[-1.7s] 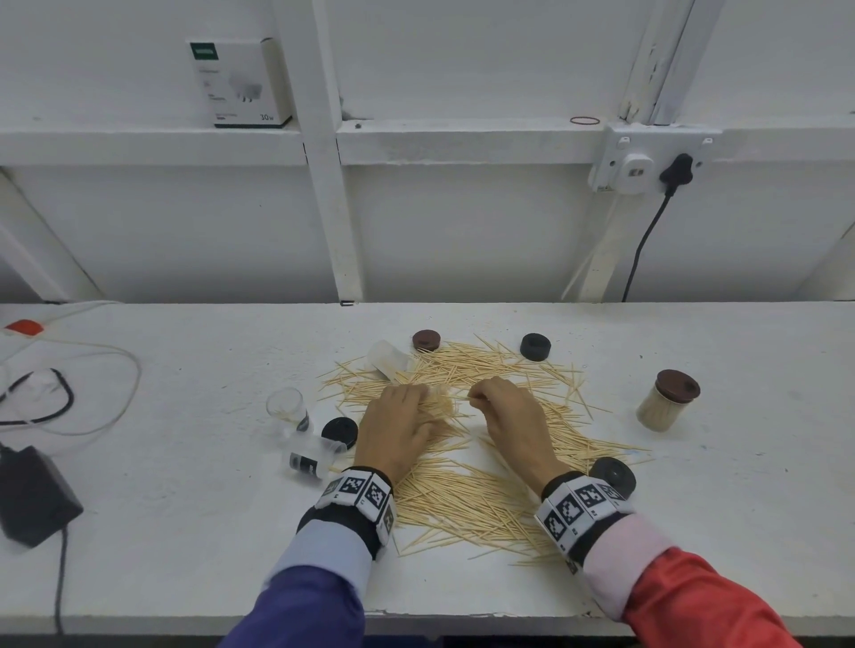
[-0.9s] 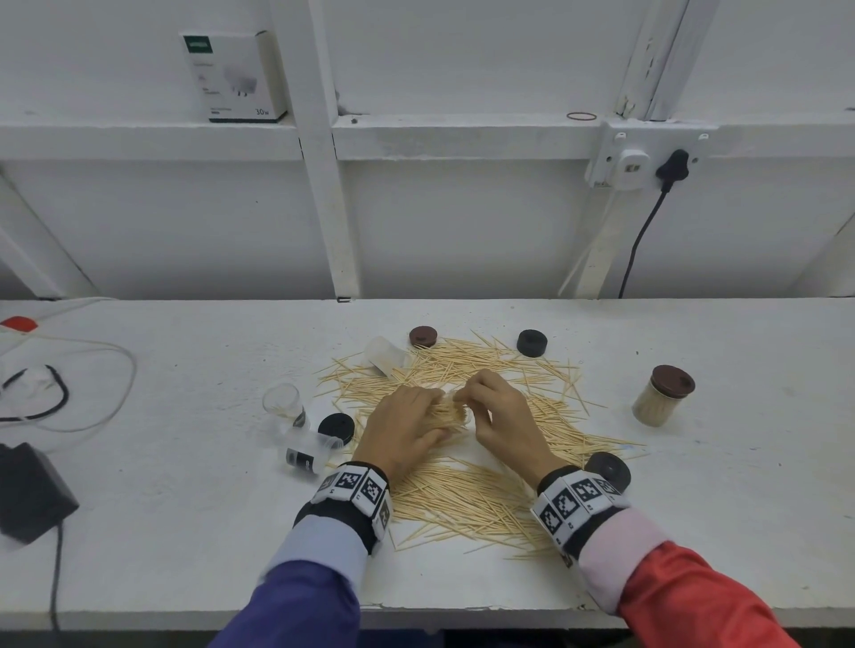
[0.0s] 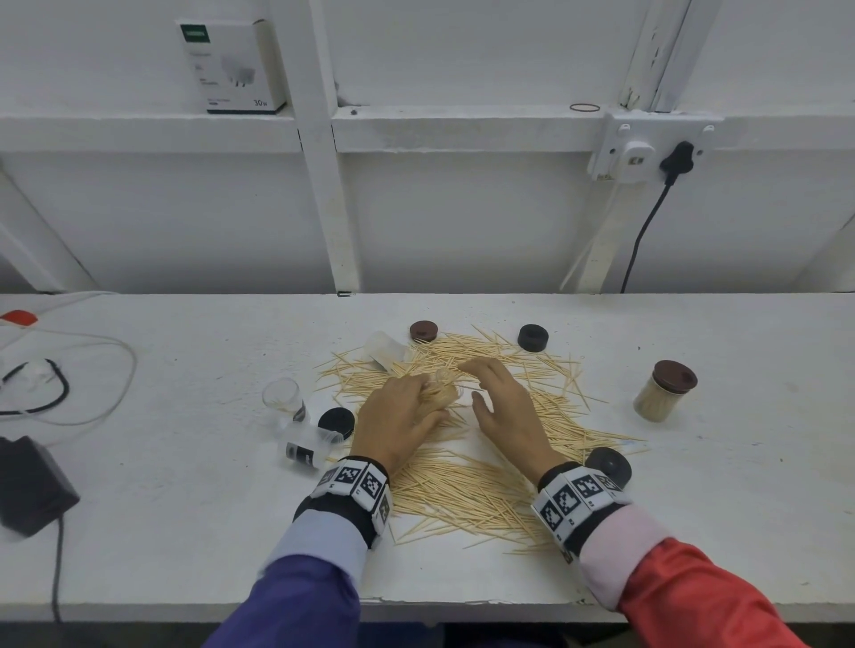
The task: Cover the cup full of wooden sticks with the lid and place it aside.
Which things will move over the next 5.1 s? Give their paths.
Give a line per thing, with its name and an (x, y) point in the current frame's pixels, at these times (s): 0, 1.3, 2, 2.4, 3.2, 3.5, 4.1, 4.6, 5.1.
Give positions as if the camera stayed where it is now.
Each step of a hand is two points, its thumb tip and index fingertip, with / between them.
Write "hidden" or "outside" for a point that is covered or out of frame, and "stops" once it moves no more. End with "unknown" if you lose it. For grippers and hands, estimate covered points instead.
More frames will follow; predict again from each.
small bunch of toothpicks: hidden hidden hidden hidden hidden hidden (469, 440) (468, 406) (471, 385)
left hand: (448, 407)/(427, 373) (449, 408)/(428, 375) (428, 422)/(430, 365) (428, 426)/(434, 370) (436, 407)/(428, 373) (439, 407)/(428, 373) (439, 409)/(426, 374) (430, 401)/(419, 368) (433, 403)/(423, 371)
right hand: (478, 394)/(460, 365) (478, 403)/(451, 368) (449, 411)/(446, 389) (449, 412)/(449, 392) (460, 503)/(462, 435) (471, 481)/(461, 446) (484, 427)/(485, 430) (485, 404)/(492, 415) (486, 381)/(495, 395)

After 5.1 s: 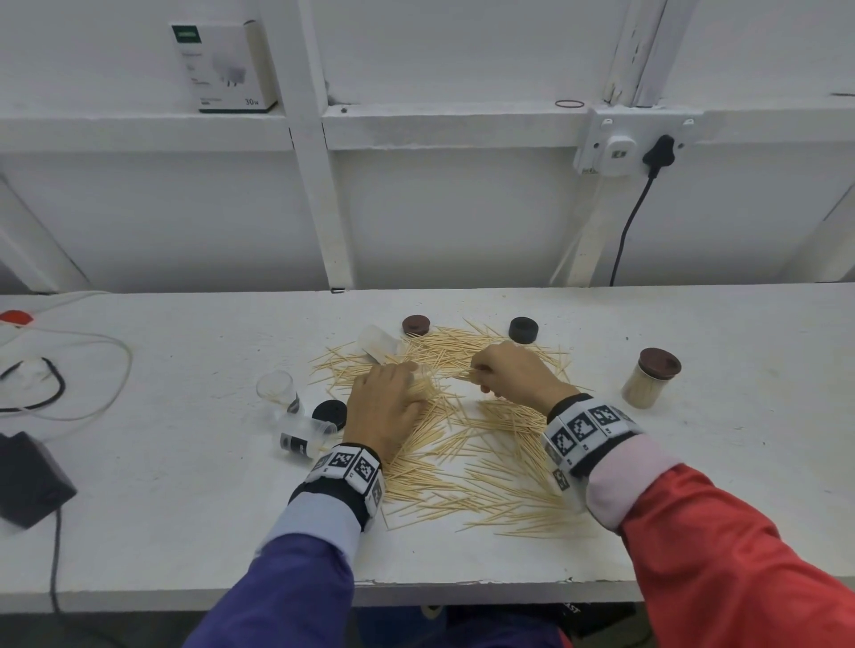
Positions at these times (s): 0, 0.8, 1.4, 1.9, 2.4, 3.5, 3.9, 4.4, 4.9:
small bunch of toothpicks: (462, 375) (434, 373) (432, 371) (437, 374) (432, 374) (431, 374) hidden hidden hidden
left hand: (424, 394)/(415, 363) (430, 396)/(416, 364) (434, 398)/(420, 364) (436, 398)/(422, 364) (436, 399)/(420, 365) (437, 401)/(423, 366) (435, 392)/(419, 358) (442, 402)/(412, 338) (444, 391)/(412, 335)
right hand: (476, 371)/(486, 385) (437, 367)/(440, 372) (447, 372)/(437, 371) (442, 376)/(444, 373) (435, 363)/(436, 361) (431, 376)/(433, 365) (437, 371)/(440, 362) (454, 355)/(450, 354) (448, 359)/(448, 352)

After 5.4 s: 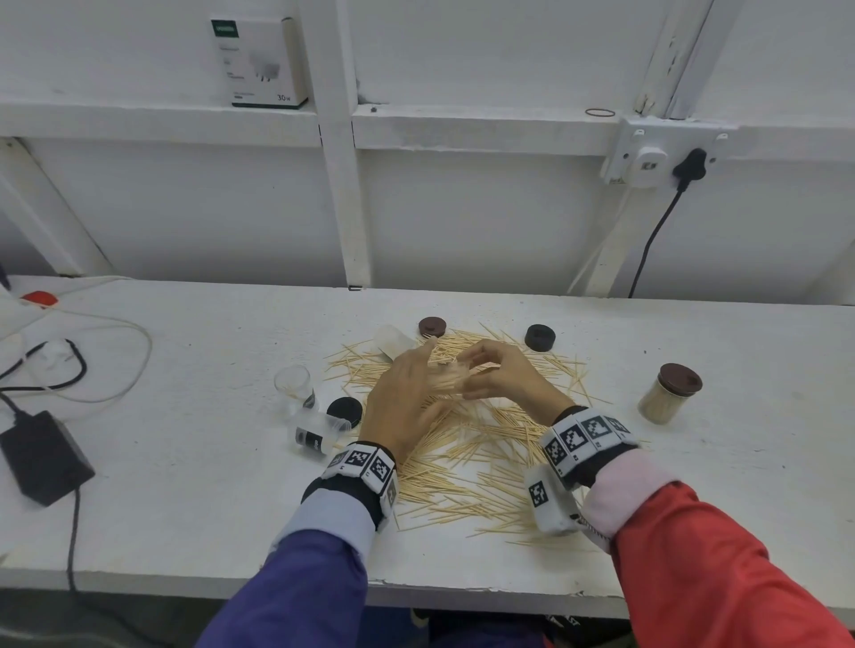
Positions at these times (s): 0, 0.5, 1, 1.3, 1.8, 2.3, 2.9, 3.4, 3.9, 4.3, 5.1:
bunch of toothpicks: hidden hidden hidden hidden (494, 414) (486, 401) (493, 389) (494, 372) (489, 349) (469, 357) (458, 367)
left hand: (453, 398)/(431, 338) (448, 403)/(447, 362) (440, 396)/(436, 361) (442, 398)/(436, 362) (445, 398)/(437, 363) (444, 399)/(437, 363) (446, 396)/(435, 360) (448, 397)/(436, 360) (453, 401)/(440, 363) (457, 402)/(442, 364) (452, 396)/(435, 358)
right hand: (457, 390)/(460, 362) (454, 400)/(455, 367) (485, 454)/(462, 387) (492, 433)/(486, 379) (497, 421)/(499, 403) (503, 398)/(507, 409) (485, 379)/(497, 390) (492, 355)/(488, 358) (493, 336)/(487, 338) (477, 342)/(471, 343) (462, 362)/(454, 349)

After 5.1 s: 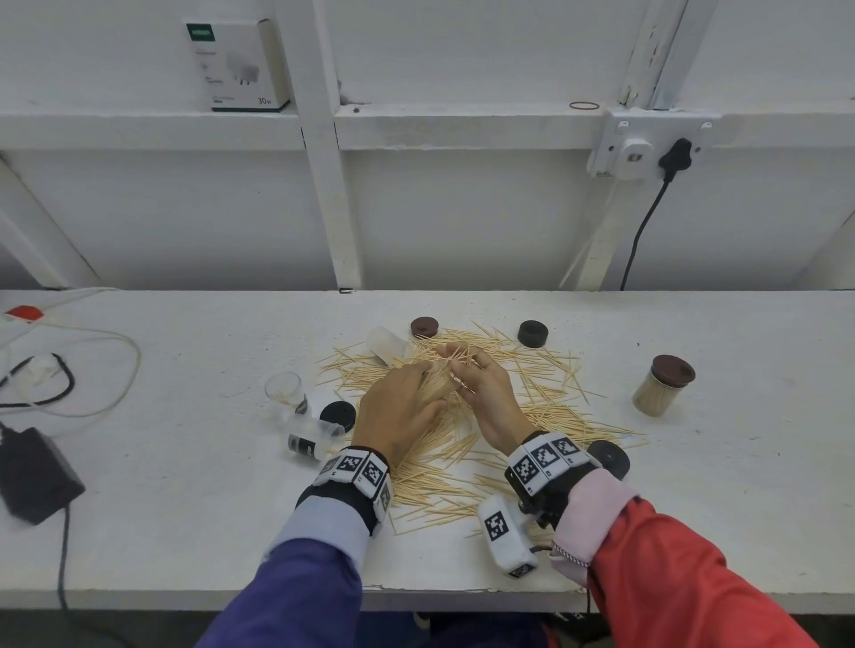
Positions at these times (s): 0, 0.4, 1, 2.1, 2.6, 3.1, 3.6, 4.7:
right hand: (454, 362)/(445, 349) (466, 350)/(451, 348) (464, 358)/(459, 347) (458, 358)/(448, 348) (461, 340)/(441, 343) (465, 328)/(449, 335) (468, 331)/(449, 340) (454, 364)/(445, 342)

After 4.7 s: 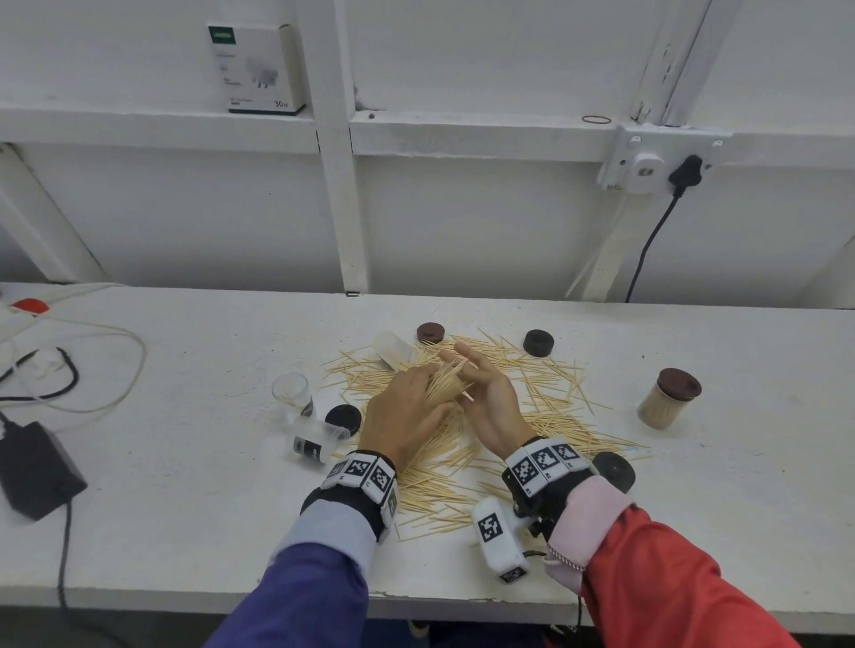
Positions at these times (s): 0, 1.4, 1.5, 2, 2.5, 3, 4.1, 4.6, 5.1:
clear plastic cup of toothpicks: (442, 387) (433, 381) (433, 382) (435, 384) (437, 386) (436, 387) (432, 384) (441, 393) (452, 405)
small bunch of toothpicks: hidden hidden hidden hidden hidden (470, 422) (473, 389) (465, 392) (463, 390)
left hand: (454, 399)/(435, 362) (432, 400)/(426, 363) (433, 401)/(427, 364) (436, 403)/(430, 366) (438, 403)/(431, 366) (439, 406)/(432, 368) (431, 399)/(422, 364) (443, 407)/(439, 369) (454, 420)/(455, 379)
right hand: (462, 371)/(453, 348) (477, 422)/(472, 395) (477, 422)/(476, 400) (474, 432)/(476, 409) (473, 449)/(472, 411) (481, 414)/(481, 415) (487, 402)/(504, 415) (480, 401)/(489, 408) (485, 412)/(473, 386)

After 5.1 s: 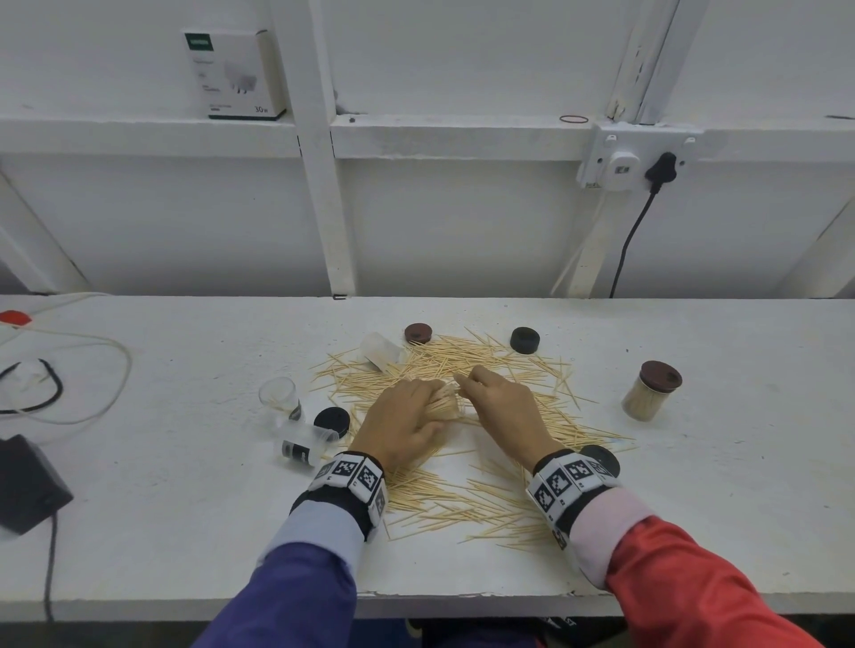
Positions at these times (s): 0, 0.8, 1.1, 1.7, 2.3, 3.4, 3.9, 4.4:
right hand: (473, 410)/(460, 385) (457, 398)/(453, 385) (457, 393)/(462, 381) (482, 403)/(454, 378) (460, 395)/(459, 393) (462, 389)/(454, 365) (466, 386)/(453, 363) (477, 398)/(456, 350)

